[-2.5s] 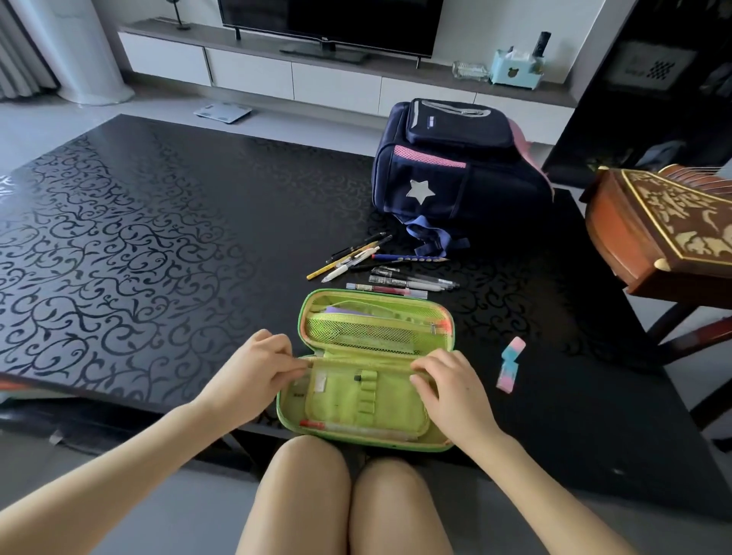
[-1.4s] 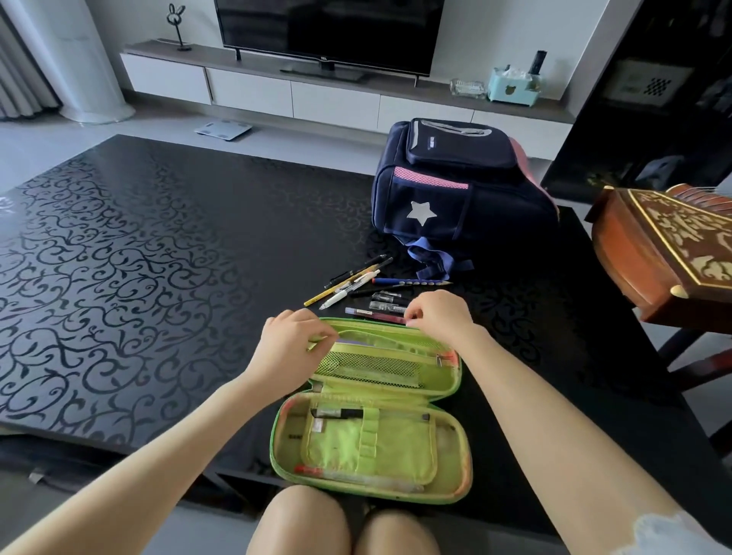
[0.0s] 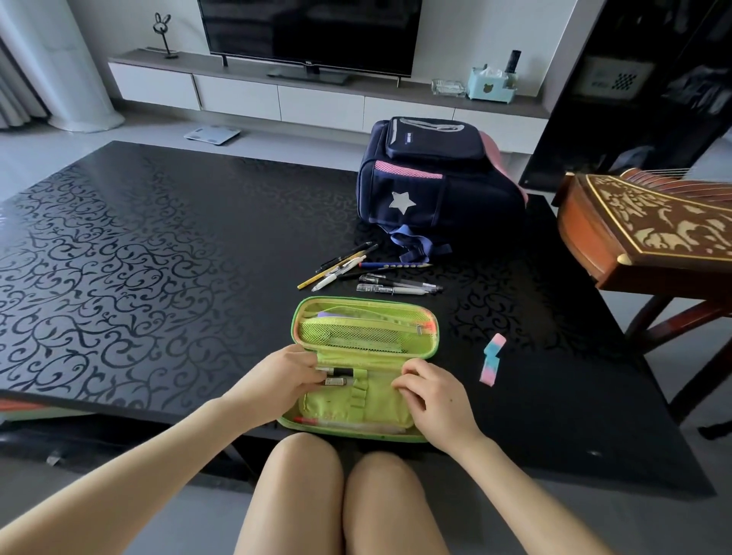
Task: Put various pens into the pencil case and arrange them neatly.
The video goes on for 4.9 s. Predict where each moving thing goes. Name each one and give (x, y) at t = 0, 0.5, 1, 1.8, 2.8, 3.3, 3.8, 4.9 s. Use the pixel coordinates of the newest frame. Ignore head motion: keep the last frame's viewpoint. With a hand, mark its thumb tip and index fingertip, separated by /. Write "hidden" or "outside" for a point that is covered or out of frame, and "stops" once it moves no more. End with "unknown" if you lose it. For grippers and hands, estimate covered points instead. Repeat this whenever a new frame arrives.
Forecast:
red gel pen: (326, 381) (355, 380) (343, 380) stops
yellow pencil: (329, 270) (329, 270) (329, 270) (314, 276) (309, 385) (366, 390) (349, 390) (349, 390)
blue pencil with white dots: (395, 264) (395, 264) (395, 264) (395, 264) (395, 264) (395, 264) (395, 265) (317, 368)
left hand: (318, 382)/(316, 391) (350, 384)/(349, 380) (328, 351)/(332, 352) (271, 287)/(272, 290) (292, 385)/(298, 384) (355, 391)/(350, 391) (329, 309)/(328, 312) (306, 361)/(308, 360)
right hand: (402, 388)/(395, 388) (403, 384)/(396, 386) (399, 377)/(390, 370) (391, 316)/(391, 300) (408, 380)/(405, 369) (413, 384)/(406, 371) (430, 272)/(426, 268) (405, 376)/(408, 366)

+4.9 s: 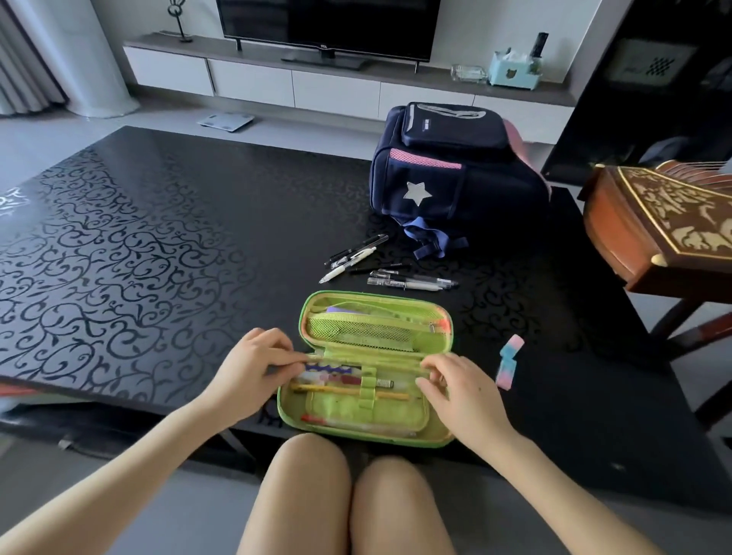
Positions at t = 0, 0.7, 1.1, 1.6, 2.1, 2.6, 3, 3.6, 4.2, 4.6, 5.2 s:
blue pencil with white dots: (324, 367) (341, 399) (358, 401) stops
black and grey pen: (417, 277) (417, 277) (417, 277) (417, 277) (382, 330) (310, 404) (347, 415) (365, 415) (365, 415) (365, 415) hidden
bunch of white pens: (347, 266) (347, 266) (347, 266) (347, 266) (347, 266) (347, 266) (347, 266) (347, 266) (351, 261) (346, 257) (361, 423)
bunch of clear gel pens: (405, 283) (405, 283) (405, 283) (405, 283) (405, 283) (405, 283) (405, 283) (405, 283) (403, 281) (417, 268) (388, 397)
left hand: (312, 361)/(314, 359) (330, 396)/(323, 407) (350, 365)/(345, 362) (311, 293)/(315, 299) (349, 333)/(354, 321) (273, 402)/(286, 393) (309, 407)/(305, 417) (328, 347)/(317, 356) (336, 274)/(331, 272) (318, 272)/(317, 273) (328, 425)/(330, 405)
right hand: (416, 379)/(420, 368) (422, 389)/(421, 397) (436, 350)/(432, 361) (460, 278)/(449, 277) (422, 341)/(414, 336) (411, 382)/(408, 370) (412, 380)/(408, 371) (436, 317)/(434, 321) (414, 297)/(424, 292) (427, 284)/(433, 289) (404, 413)/(424, 415)

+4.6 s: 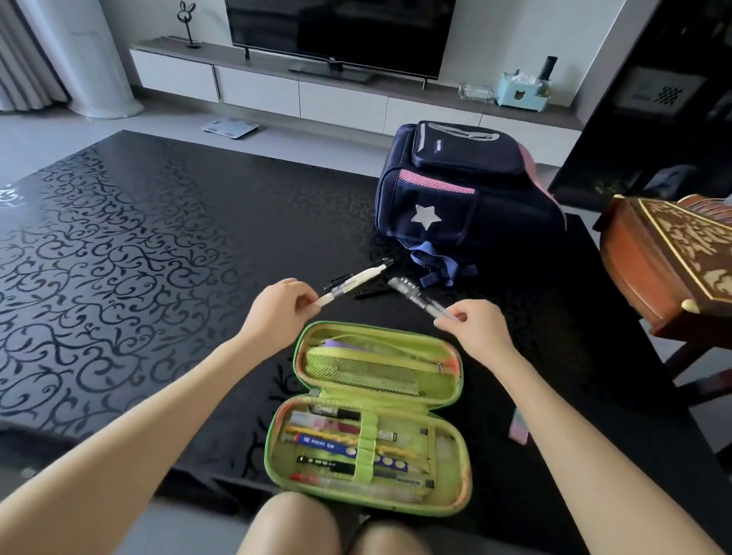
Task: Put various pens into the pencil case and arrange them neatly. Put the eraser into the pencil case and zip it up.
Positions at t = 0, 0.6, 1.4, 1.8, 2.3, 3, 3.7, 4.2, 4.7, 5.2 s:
bunch of white pens: (349, 286) (358, 485) stops
bunch of clear gel pens: (424, 301) (391, 454) (374, 463) stops
bunch of black pens: (357, 275) (357, 275) (357, 275) (357, 275) (366, 272) (356, 303) (364, 441) (354, 444) (385, 457) (385, 457)
slim black pen: (377, 292) (377, 292) (377, 292) (377, 292) (381, 292) (394, 376) (392, 423) (372, 417) stops
pink and blue eraser: (519, 428) (519, 428) (519, 428) (519, 428) (519, 428) (519, 428) (519, 428) (519, 428) (501, 441) (479, 456)
left hand: (317, 302)/(315, 302) (320, 486)/(324, 462) (323, 459)/(326, 460) (318, 347)/(318, 353) (352, 287)/(347, 273) (324, 319)/(323, 315) (316, 431)/(358, 401) (330, 406)/(340, 407) (367, 443)/(372, 408) (385, 463)/(398, 413)
right hand: (435, 319)/(442, 324) (409, 476)/(431, 477) (395, 453)/(388, 448) (417, 382)/(411, 381) (405, 302)/(396, 274) (418, 394)/(420, 390) (431, 448)/(415, 419) (408, 416)/(405, 402) (493, 396)/(507, 382) (478, 460)/(476, 439)

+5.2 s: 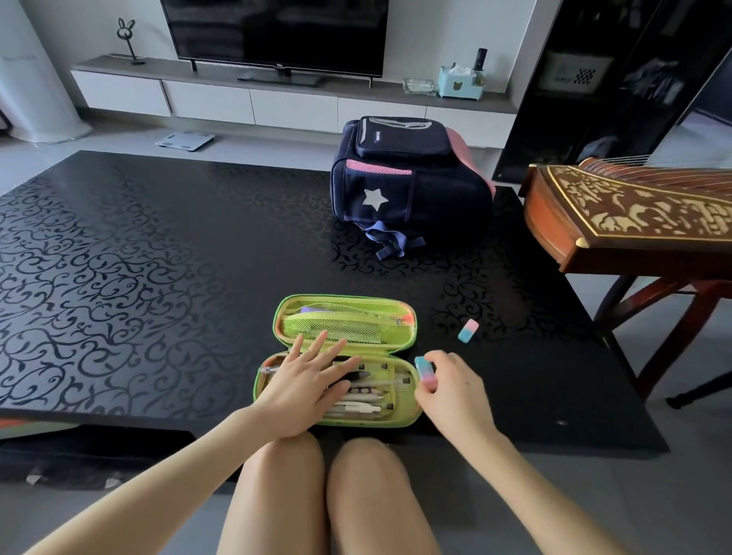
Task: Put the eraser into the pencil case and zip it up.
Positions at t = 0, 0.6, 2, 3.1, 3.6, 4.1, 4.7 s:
green pencil case: (341, 359) (341, 359) (340, 363) (341, 361) (359, 351) stops
pink and blue eraser: (426, 372) (400, 382) (410, 359) (410, 359) (410, 359) (410, 359) hidden
left hand: (350, 381)/(361, 352) (325, 373)/(325, 340) (323, 310)/(324, 316) (385, 302)/(385, 308) (284, 299)/(284, 305) (323, 361)/(339, 319) (284, 329)/(302, 309)
right hand: (426, 377)/(424, 363) (389, 386)/(401, 384) (407, 323)/(404, 323) (414, 301)/(409, 295) (432, 302)/(430, 292) (436, 352)/(421, 332) (359, 377)/(355, 328)

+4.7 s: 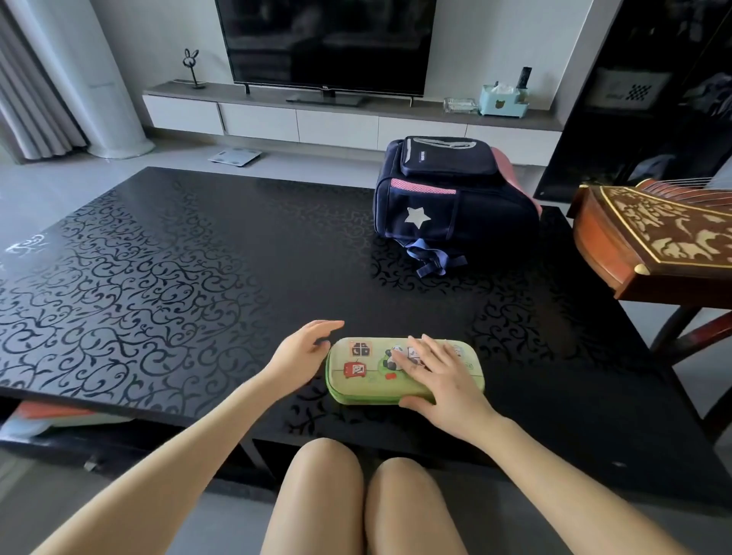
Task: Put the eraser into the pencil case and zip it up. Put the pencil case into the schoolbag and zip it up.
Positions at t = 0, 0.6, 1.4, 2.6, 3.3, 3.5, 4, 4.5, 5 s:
green pencil case: (404, 370) (404, 373) (403, 365) (401, 359) (397, 375) (395, 371) (523, 315) (531, 328) (531, 328)
navy and pink schoolbag: (454, 197) (454, 197) (454, 197) (454, 197) (454, 197) (454, 197) (454, 197) (454, 197) (437, 195)
left hand: (326, 342)/(344, 323) (350, 336)/(347, 353) (391, 416)/(382, 439) (380, 407)/(383, 324) (339, 385)/(390, 337) (340, 382)/(395, 331) (376, 303)/(402, 267) (406, 233)/(426, 210) (402, 222)/(413, 189)
right hand: (399, 396)/(395, 346) (398, 409)/(392, 349) (395, 400)/(393, 345) (402, 416)/(413, 423) (455, 334)/(445, 331) (421, 406)/(416, 330) (525, 360)/(562, 307) (532, 228)/(548, 211) (492, 218)/(505, 202)

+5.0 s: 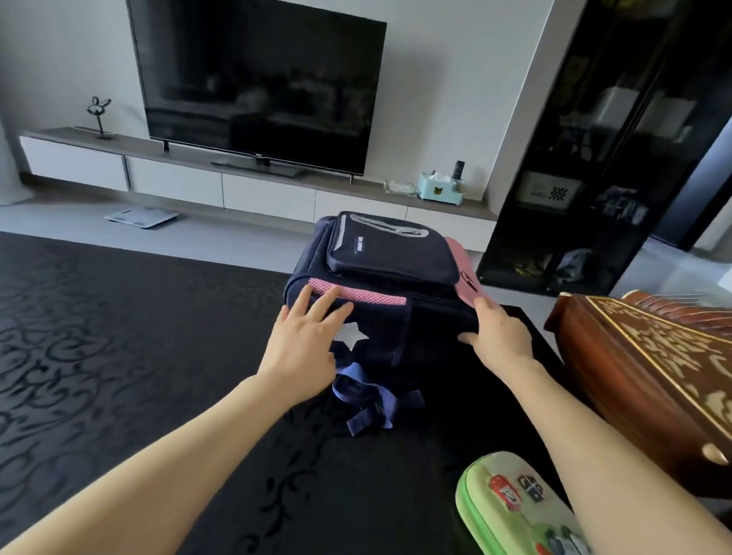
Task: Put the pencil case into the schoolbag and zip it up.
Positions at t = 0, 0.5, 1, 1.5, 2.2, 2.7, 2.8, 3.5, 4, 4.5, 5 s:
navy and pink schoolbag: (387, 300) (310, 346) outside outside outside outside outside outside outside outside outside
left hand: (332, 346)/(351, 293) (164, 254)/(189, 293) outside outside outside/(6, 544) outside outside outside outside outside outside/(100, 502)
right hand: (461, 334)/(477, 311) (231, 331)/(239, 295) unknown

